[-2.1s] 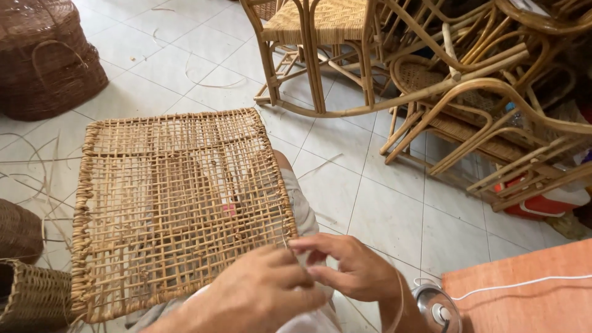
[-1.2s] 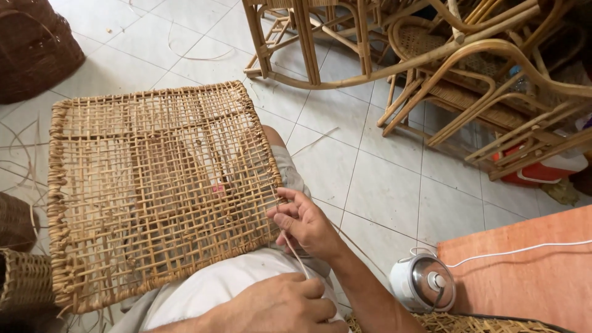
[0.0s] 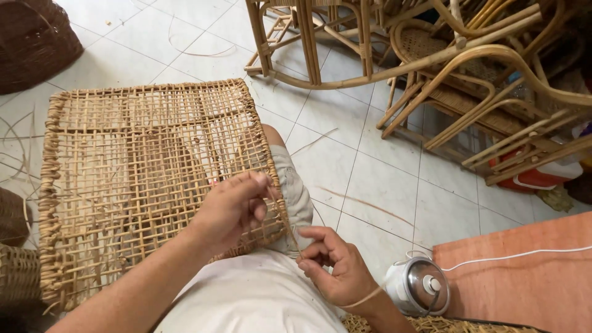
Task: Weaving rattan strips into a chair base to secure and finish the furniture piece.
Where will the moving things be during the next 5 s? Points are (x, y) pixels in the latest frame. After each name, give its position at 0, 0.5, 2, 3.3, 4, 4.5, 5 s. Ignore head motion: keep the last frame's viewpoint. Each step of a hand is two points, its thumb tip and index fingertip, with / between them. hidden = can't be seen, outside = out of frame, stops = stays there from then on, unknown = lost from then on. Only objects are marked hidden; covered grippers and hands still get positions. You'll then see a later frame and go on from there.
woven rattan chair base: (157, 188) (157, 188) (157, 188) (157, 188) (157, 188) (166, 177) (160, 179)
long thin rattan strip: (290, 227) (285, 228) (299, 208) (189, 188) (194, 188) (160, 163) (164, 173)
left hand: (266, 187)/(271, 192) (261, 182)/(277, 182) (76, 44)/(92, 59) (107, 133)/(131, 137) (170, 172)/(186, 163) (220, 199)/(230, 203) (226, 206)/(235, 211)
right hand: (303, 265)/(297, 235) (300, 259)/(289, 252) (312, 233)/(302, 228) (294, 260)/(284, 258) (294, 252)/(285, 250) (288, 208)/(286, 198) (264, 199)/(266, 197)

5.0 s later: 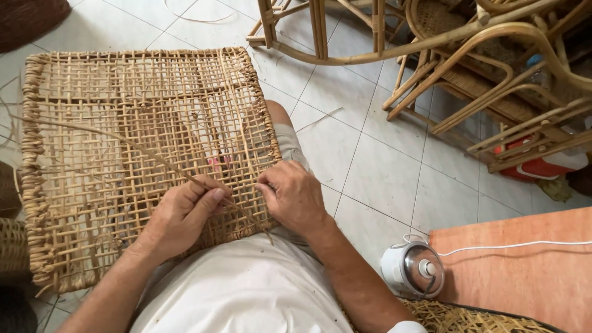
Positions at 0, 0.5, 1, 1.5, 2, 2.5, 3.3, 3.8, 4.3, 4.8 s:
long thin rattan strip: (153, 154) (150, 159) (159, 162) (147, 234) (130, 203) (200, 221) (222, 261) (220, 261) (211, 264) (204, 259)
left hand: (220, 192)/(228, 197) (219, 195)/(228, 199) (223, 177)/(234, 171) (228, 212)/(237, 202) (249, 220)/(253, 212) (246, 199)/(243, 194) (257, 209)/(251, 213) (255, 211)/(251, 213) (243, 214)/(238, 220) (239, 201)/(234, 206)
right hand: (260, 186)/(261, 183) (258, 192)/(262, 192) (304, 188)/(293, 176) (270, 229)/(261, 212) (269, 222)/(256, 216) (294, 182)/(292, 159) (269, 173)/(260, 160) (265, 176)/(260, 164) stops

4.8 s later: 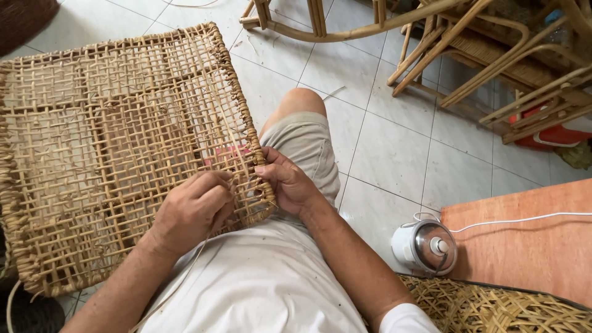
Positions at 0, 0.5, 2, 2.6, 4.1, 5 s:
long thin rattan strip: (199, 254) (222, 147) (145, 190) (142, 173) (146, 153) (162, 155)
left hand: (232, 194)/(227, 199) (227, 180)/(219, 178) (238, 188)/(238, 175) (238, 187)/(229, 182) (237, 181)/(234, 180) (236, 188)/(222, 190)
right hand: (259, 169)/(254, 156) (258, 170)/(253, 157) (259, 174)/(254, 168) (257, 177)/(253, 170) (262, 179)/(258, 176) (263, 190)/(254, 173)

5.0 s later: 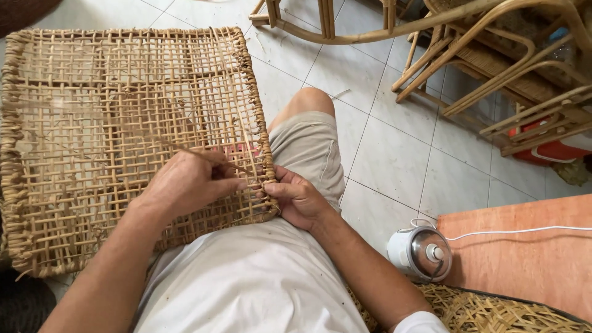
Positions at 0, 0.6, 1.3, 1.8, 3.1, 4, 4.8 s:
long thin rattan strip: (171, 146) (161, 143) (216, 93) (213, 99) (210, 89) (276, 89) (286, 113)
left hand: (243, 184)/(229, 184) (259, 187)/(257, 185) (261, 226)/(272, 217) (253, 224)/(257, 215) (253, 225)/(254, 212) (245, 193)/(238, 193) (246, 191)/(239, 189)
right hand: (269, 187)/(261, 170) (271, 186)/(260, 170) (268, 185)/(255, 168) (271, 186)/(256, 168) (272, 185)/(256, 169) (270, 183)/(257, 170) (264, 195)/(258, 188)

